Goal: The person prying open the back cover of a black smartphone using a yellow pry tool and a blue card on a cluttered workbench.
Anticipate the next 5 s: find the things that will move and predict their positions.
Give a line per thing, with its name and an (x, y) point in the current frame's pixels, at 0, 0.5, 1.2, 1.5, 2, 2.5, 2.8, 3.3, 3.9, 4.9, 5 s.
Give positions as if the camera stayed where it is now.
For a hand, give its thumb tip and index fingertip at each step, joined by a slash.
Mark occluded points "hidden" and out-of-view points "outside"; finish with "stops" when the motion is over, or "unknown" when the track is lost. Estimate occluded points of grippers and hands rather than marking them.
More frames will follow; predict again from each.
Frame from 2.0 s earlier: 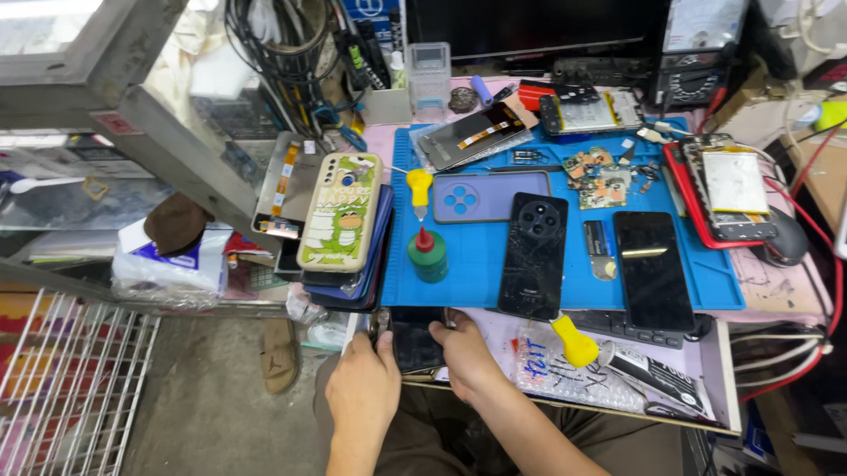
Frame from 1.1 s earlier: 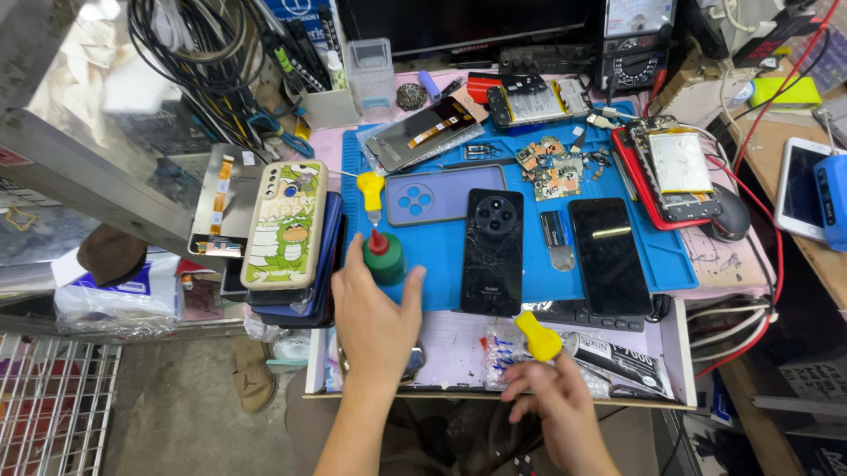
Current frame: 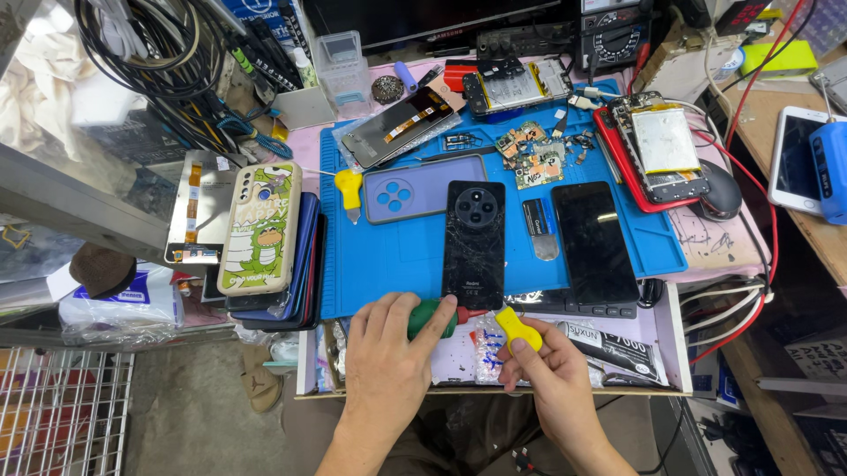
black smartphone with round camera: (474, 245) (474, 245) (474, 245) (474, 245) (476, 239) (439, 262) (438, 270) (461, 260) (466, 258) (454, 256) (450, 256)
yellow pry tool: (517, 328) (511, 332) (515, 332) (513, 330) (525, 346) (516, 398) (510, 414) (551, 396) (558, 388) (553, 383) (549, 384)
green bottle with red nozzle: (433, 317) (436, 315) (377, 242) (367, 248) stops
left hand: (422, 337)/(449, 297) (424, 337)/(456, 296) (399, 257)/(356, 229) (441, 286)/(423, 265) (442, 242)/(468, 226) (393, 279)/(474, 263) (386, 281)/(476, 267) (411, 266)/(503, 257) (425, 256)/(498, 251) (484, 317)/(424, 216) (516, 321)/(428, 213)
right hand: (520, 340)/(513, 322) (507, 347)/(503, 324) (510, 329)/(498, 321) (507, 329)/(495, 324) (514, 351)/(509, 316) (499, 390)/(508, 372) (492, 398)/(505, 370) (525, 398)/(530, 373) (529, 395)/(526, 382) (529, 373)/(540, 353) (529, 373)/(537, 351)

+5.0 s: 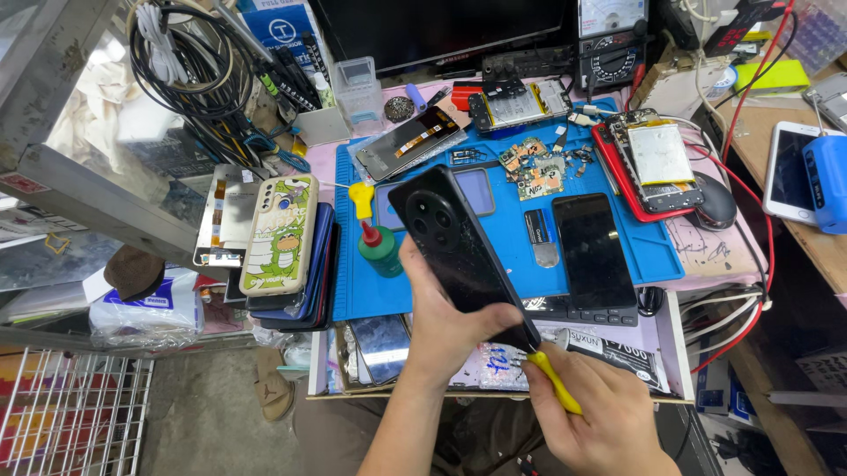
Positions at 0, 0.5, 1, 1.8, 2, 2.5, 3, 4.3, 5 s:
black smartphone with round camera: (461, 258) (467, 261) (453, 265) (482, 285) (481, 285) (496, 272) (498, 269) (496, 260) (496, 260)
yellow pry tool: (553, 379) (548, 379) (566, 387) (566, 348) (565, 345) (518, 338) (499, 332) stops
green bottle with red nozzle: (381, 251) (381, 251) (381, 251) (381, 251) (381, 251) (381, 251) (381, 251) (381, 251) (447, 259)
left hand: (520, 312)/(441, 215) (522, 328)/(414, 217) (510, 326)/(401, 219) (538, 356)/(418, 248) (543, 358)/(420, 253) (486, 351)/(453, 238) (451, 318)/(474, 234) (425, 323)/(411, 263) (434, 275)/(457, 245)
right hand: (534, 368)/(542, 347) (532, 369)/(540, 347) (542, 387)/(550, 361) (540, 340)/(543, 318) (540, 333)/(544, 316) (512, 333)/(497, 342) (500, 320)/(483, 330) (493, 319)/(469, 321) (496, 312)/(476, 322)

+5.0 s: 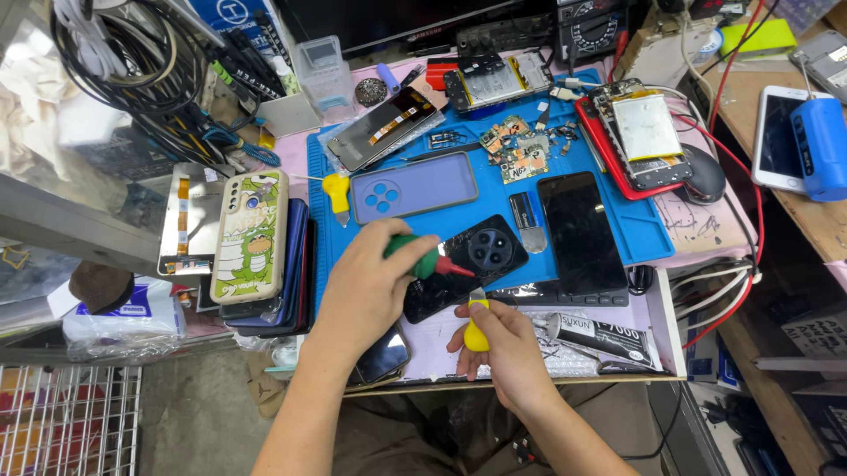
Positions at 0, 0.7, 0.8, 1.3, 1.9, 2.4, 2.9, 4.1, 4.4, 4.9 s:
black smartphone with round camera: (462, 268) (462, 268) (462, 268) (462, 268) (486, 250) (451, 288) (432, 331) (468, 337) (467, 338) (477, 337)
yellow pry tool: (476, 323) (481, 322) (480, 321) (482, 321) (484, 319) (502, 332) (516, 368) (524, 381) (527, 383) (534, 379)
green bottle with red nozzle: (418, 257) (440, 246) (436, 244) (348, 229) (357, 231) stops
left hand: (408, 273)/(429, 240) (437, 274)/(461, 252) (433, 275)/(459, 252) (376, 241)/(335, 209) (491, 245)/(469, 215) (446, 243)/(455, 224) (434, 295)/(404, 248) (434, 317)/(401, 273) (436, 317)/(403, 274) (447, 316)/(414, 273)
right hand: (476, 304)/(457, 315) (480, 302)/(459, 315) (480, 303)/(460, 314) (481, 303)/(463, 308) (483, 300)/(468, 310) (494, 323)/(484, 321) (497, 364)/(501, 346) (507, 377)/(504, 367) (511, 372)/(505, 366) (518, 368)/(509, 367)

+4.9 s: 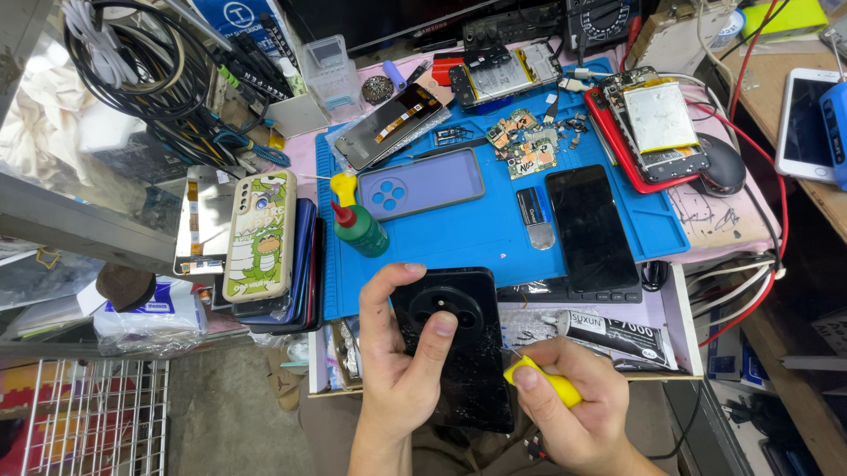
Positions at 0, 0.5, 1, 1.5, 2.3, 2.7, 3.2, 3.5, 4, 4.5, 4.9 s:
black smartphone with round camera: (457, 349) (454, 352) (453, 357) (466, 358) (469, 359) (464, 360) (468, 364) (468, 364) (452, 376) (458, 378) (465, 375)
left hand: (450, 316)/(416, 273) (453, 323)/(415, 280) (470, 340)/(422, 282) (480, 343)/(423, 292) (485, 348)/(423, 298) (479, 354)/(424, 301) (485, 355)/(436, 303) (488, 352)/(432, 302) (468, 350)/(440, 309) (463, 344)/(451, 310) (464, 342)/(446, 311)
right hand: (525, 369)/(516, 368) (519, 375)/(516, 360) (505, 370)/(501, 350) (521, 362)/(518, 345) (526, 358)/(524, 343) (521, 356)/(516, 346) (520, 354)/(519, 352) (524, 351)/(521, 349) (498, 376)/(501, 363) (498, 368)/(496, 361) (506, 358)/(503, 354)

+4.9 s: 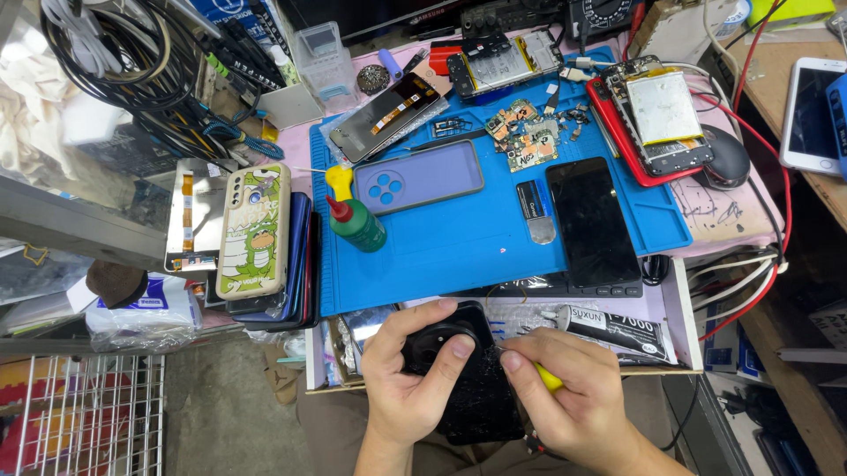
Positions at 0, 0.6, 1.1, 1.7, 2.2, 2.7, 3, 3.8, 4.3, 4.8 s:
black smartphone with round camera: (467, 373) (459, 372) (461, 381) (465, 379) (435, 291) stops
yellow pry tool: (544, 376) (544, 367) (543, 373) (547, 371) (489, 311) stops
green bottle with red nozzle: (356, 226) (356, 226) (356, 226) (356, 226) (356, 226) (356, 226) (347, 209) (426, 268) stops
left hand: (466, 339)/(448, 308) (469, 339)/(456, 308) (474, 346)/(460, 313) (475, 345)/(461, 310) (472, 249)/(459, 215) (400, 229)/(381, 226) (372, 228)/(296, 187) (413, 298)/(448, 263) (416, 305)/(455, 272) (406, 301)/(441, 268)
right hand: (509, 355)/(505, 351) (505, 357)/(506, 360) (502, 363)/(504, 362) (512, 359)/(513, 356) (490, 313)/(474, 300) (493, 310)/(480, 301) (486, 322)/(476, 305) stops

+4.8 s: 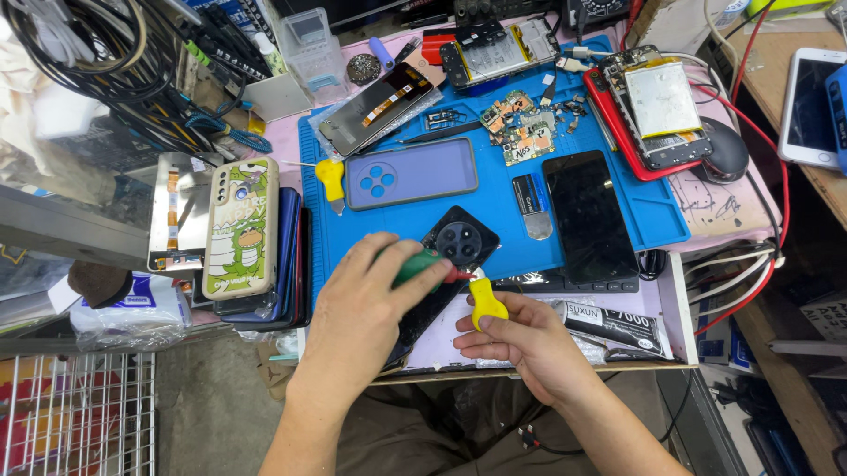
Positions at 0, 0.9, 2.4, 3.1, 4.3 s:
black smartphone with round camera: (450, 260) (450, 260) (440, 378) (453, 384) (456, 388)
yellow pry tool: (486, 301) (484, 304) (528, 376) (534, 383) (538, 380)
green bottle with red nozzle: (421, 270) (349, 228) stops
left hand: (401, 297)/(438, 264) (378, 240)/(320, 198) (451, 325)/(448, 293) (455, 340)/(444, 309) (452, 348)/(440, 320)
right hand: (486, 318)/(471, 301) (483, 310)/(467, 299) (493, 375)/(493, 361) (500, 366)/(498, 366) (503, 366)/(504, 368)

